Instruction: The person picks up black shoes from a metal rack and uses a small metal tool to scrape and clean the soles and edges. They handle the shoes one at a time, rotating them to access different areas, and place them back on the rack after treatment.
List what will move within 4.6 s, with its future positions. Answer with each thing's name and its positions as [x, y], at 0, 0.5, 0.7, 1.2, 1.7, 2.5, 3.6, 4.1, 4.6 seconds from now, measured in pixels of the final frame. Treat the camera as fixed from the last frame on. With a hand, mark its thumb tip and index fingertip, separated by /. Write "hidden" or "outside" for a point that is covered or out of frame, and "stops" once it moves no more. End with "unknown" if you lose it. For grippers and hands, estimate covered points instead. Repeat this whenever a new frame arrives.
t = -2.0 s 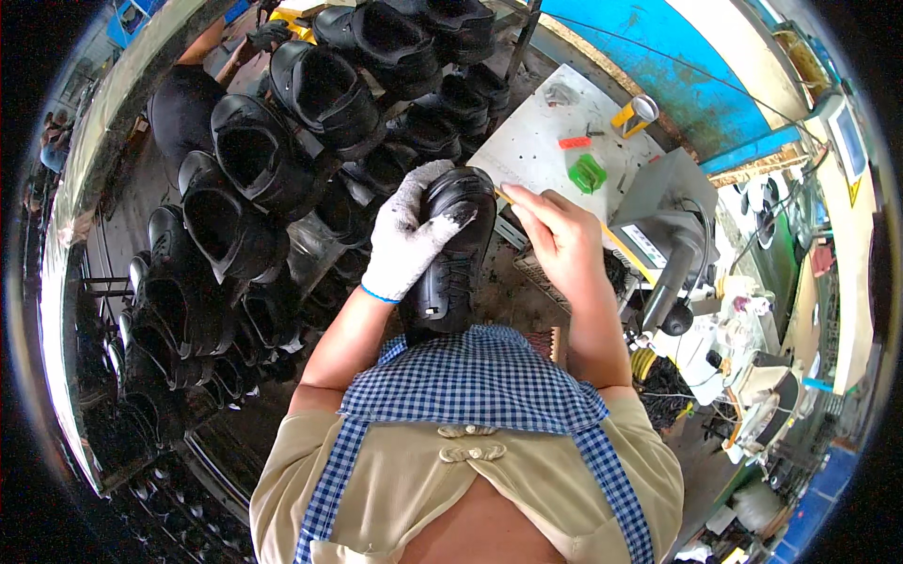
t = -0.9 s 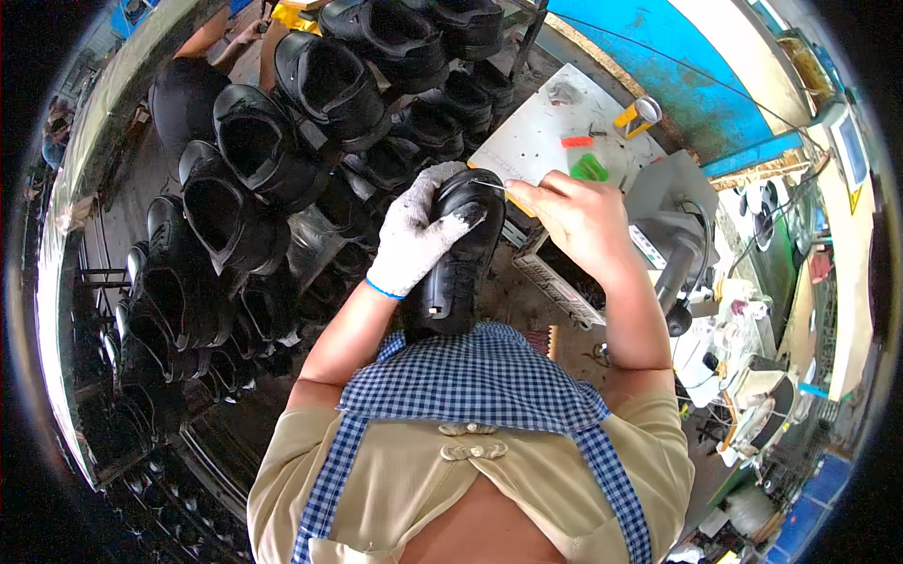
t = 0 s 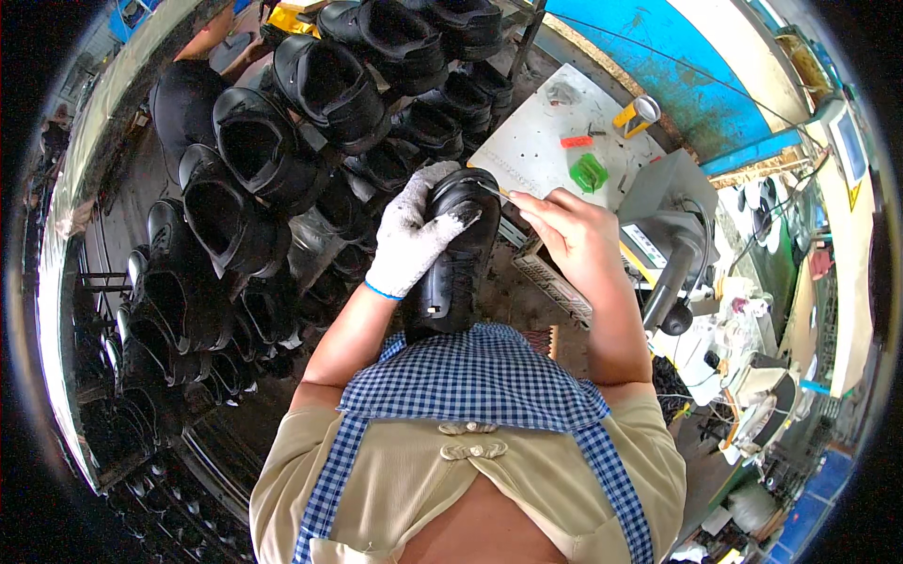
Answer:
black leather shoe: [454, 248] [454, 249] [452, 249] [451, 249] [460, 257] [477, 257] [477, 247] [512, 225] [523, 200]
small metal scraping tool: [497, 192] [492, 188] [490, 185] [491, 186] [477, 178] [529, 200] [552, 207] hidden hidden
left hand: [471, 215]/[456, 170] [468, 216]/[455, 171] [466, 215]/[452, 171] [465, 214]/[450, 172] [487, 229]/[474, 179] [499, 233]/[488, 184] [472, 214]/[470, 168] [423, 153]/[459, 153] [444, 216]/[471, 223]
right hand: [529, 217]/[516, 195] [527, 213]/[512, 191] [521, 209]/[509, 187] [510, 209]/[505, 189] [508, 200]/[497, 180] [563, 215]/[550, 201] [559, 246]/[567, 209] [530, 307]/[585, 232] [539, 222]/[579, 179]

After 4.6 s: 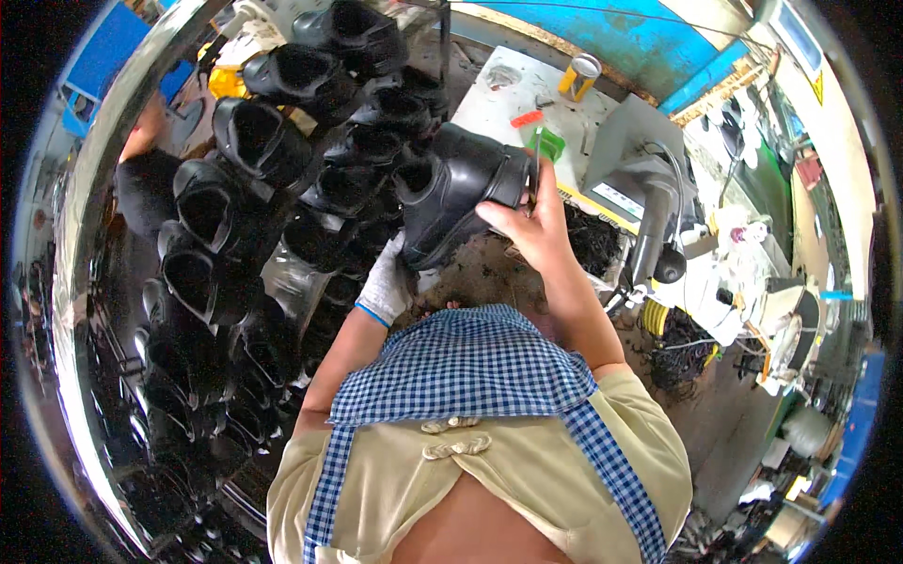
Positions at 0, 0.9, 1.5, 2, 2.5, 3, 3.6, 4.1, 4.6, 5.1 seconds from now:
black leather shoe: [459, 190] [467, 181] [534, 73] [391, 9] [350, 11] stops
small metal scraping tool: hidden hidden [628, 156] hidden hidden hidden [319, 367] [281, 448] hidden hidden
black leather shoe: hidden hidden hidden [175, 437] [175, 437] [175, 437] [163, 437] [197, 435] [268, 422] [275, 436]
left hand: [402, 227]/[432, 226] [371, 184]/[378, 166] [414, 219]/[421, 206] [384, 306]/[384, 293] [324, 382]/[310, 373] [242, 456]/[224, 471] [194, 480]/[174, 480] [247, 485]/[225, 486] [247, 502]/[227, 499] [242, 493]/[216, 489]
right hand: [478, 207]/[512, 154] [539, 211]/[549, 174] [556, 150]/[592, 128] [426, 34]/[466, 12] [450, 55]/[451, 58] [397, 222]/[401, 233] [321, 390]/[329, 392] [250, 429]/[251, 449] [302, 414]/[300, 424] [312, 382]/[325, 408]

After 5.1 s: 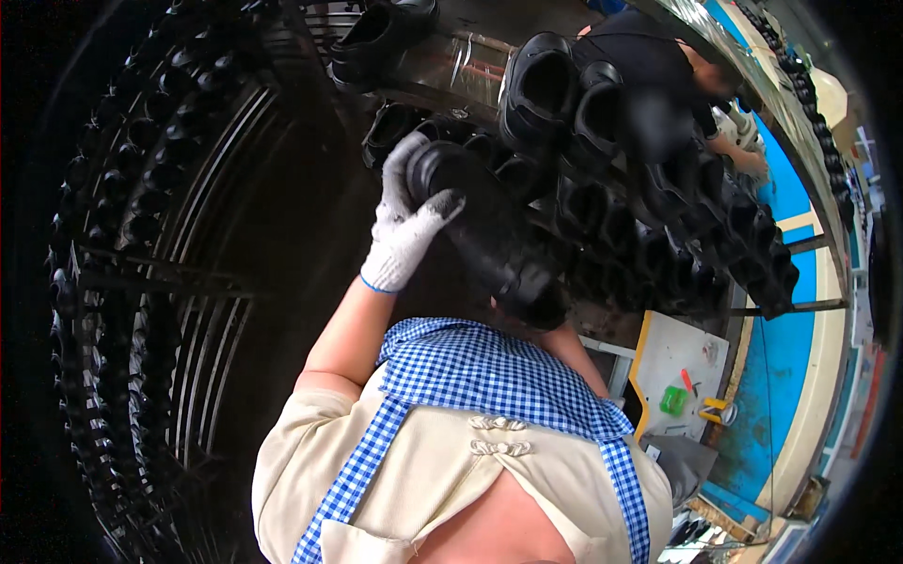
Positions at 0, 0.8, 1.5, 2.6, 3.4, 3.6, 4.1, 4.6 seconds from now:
small metal scraping tool: hidden hidden [482, 229] [451, 211] [493, 228] [490, 244] hidden hidden
black leather shoe: [487, 233] [447, 198] [460, 117] [476, 67] stops
black leather shoe: [378, 38] [378, 38] [378, 38] [388, 199] [418, 223] [406, 239] [456, 249] [437, 194]
left hand: [456, 199]/[421, 141] [395, 145]/[421, 141] [390, 115]/[392, 94] [349, 200]/[339, 172] [327, 200]/[334, 174] [324, 203]/[339, 182] [407, 258]/[373, 188] [359, 168]/[349, 144]
right hand: [535, 270]/[501, 280] [487, 277]/[483, 242] [488, 179]/[457, 198] [437, 218]/[424, 190] [475, 282]/[472, 234] [462, 295]/[466, 238] [520, 272]/[489, 287] [484, 251]/[461, 281]

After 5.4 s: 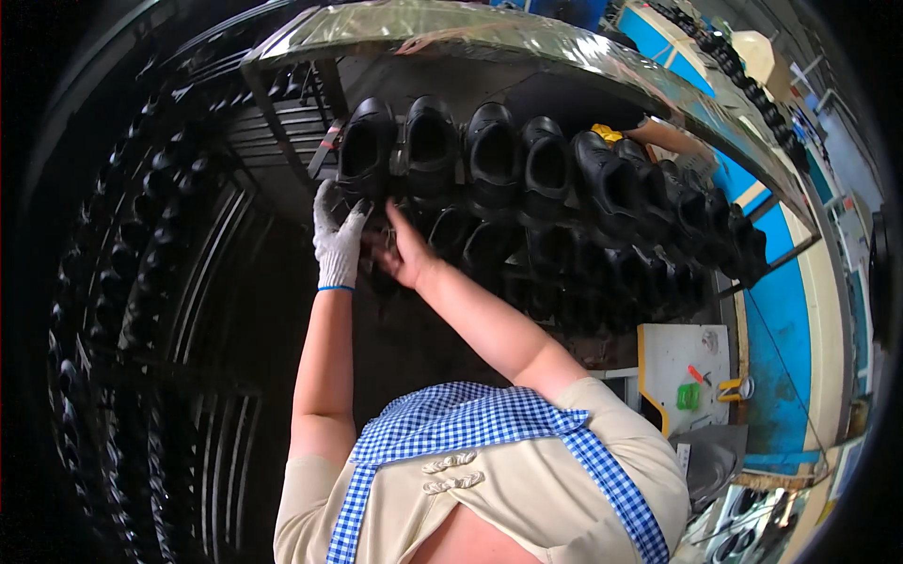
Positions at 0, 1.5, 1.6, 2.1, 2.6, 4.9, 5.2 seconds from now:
black leather shoe: [492, 152] [484, 203] [485, 205] [492, 203] [481, 157] hidden hidden
left hand: [361, 205]/[332, 185] [492, 307]/[498, 284] [492, 312]/[501, 289] [482, 315]/[491, 285] [465, 290]/[453, 250] [463, 376]/[467, 370] [479, 382]/[484, 376]
right hand: [393, 203]/[367, 225] [516, 267]/[497, 278] [518, 269]/[498, 277] [517, 273]/[492, 289] [497, 217]/[469, 224] [510, 443]/[507, 447] [524, 443]/[523, 449]

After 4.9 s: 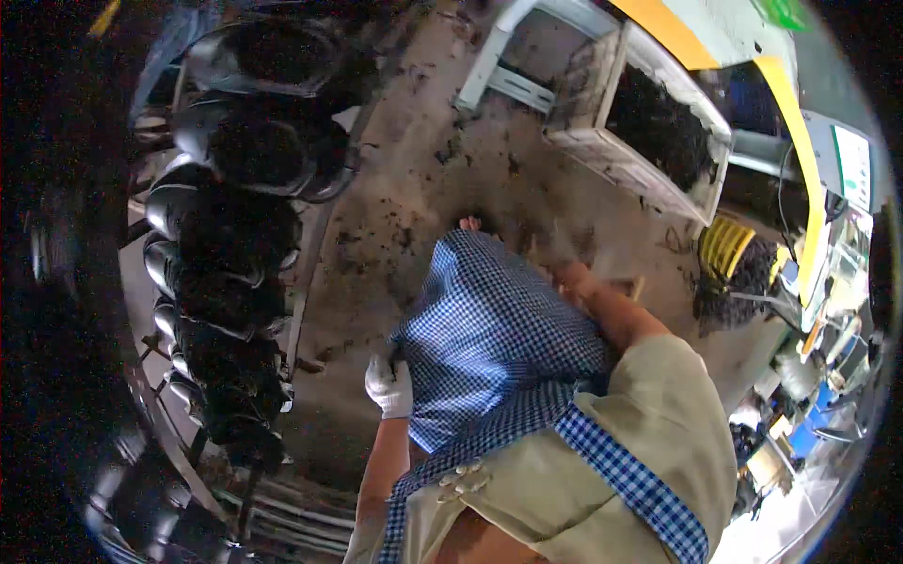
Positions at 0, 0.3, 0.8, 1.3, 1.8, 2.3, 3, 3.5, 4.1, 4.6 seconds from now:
black leather shoe: hidden hidden hidden hidden hidden hidden [543, 556] [480, 484] [487, 505] [442, 499]
left hand: [398, 362]/[390, 351] [414, 354]/[405, 343] [482, 365]/[475, 361] [452, 395]/[442, 391] [438, 369]/[421, 364] [425, 347]/[409, 341] [415, 393]/[382, 381] [462, 444]/[451, 425] [487, 441]/[473, 427] [440, 456]/[422, 450]
right hand: [544, 271]/[546, 269] [553, 239]/[561, 238] [494, 161]/[498, 167] unknown

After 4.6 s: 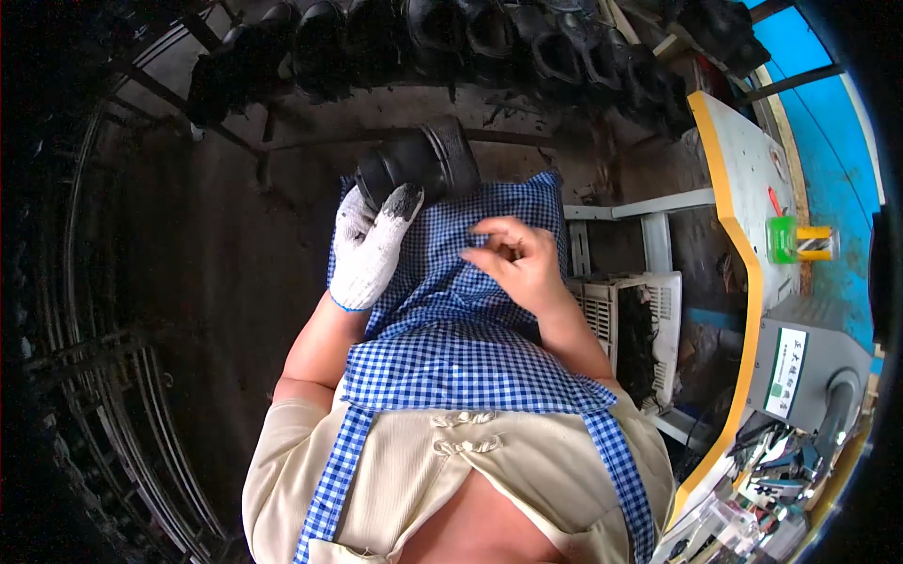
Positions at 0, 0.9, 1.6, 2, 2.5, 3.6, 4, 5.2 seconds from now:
small metal scraping tool: hidden hidden [483, 162] [475, 183] [450, 198] [455, 206] [477, 239] hidden
black leather shoe: [419, 169] [425, 173] [413, 224] [424, 243] [424, 252] [424, 257] [427, 258] [433, 267]
left hand: [408, 197]/[414, 171] [314, 179]/[304, 150] [419, 206]/[397, 139] [438, 225]/[427, 158] [438, 236]/[425, 171] [440, 238]/[425, 175] [446, 243]/[442, 182] [465, 262]/[462, 199]
right hand: [467, 251]/[473, 231] [530, 228]/[489, 203] [495, 192]/[485, 157] [492, 208]/[474, 157] [502, 226]/[468, 197] [500, 230]/[471, 209] [499, 234]/[485, 209] [508, 229]/[513, 209]

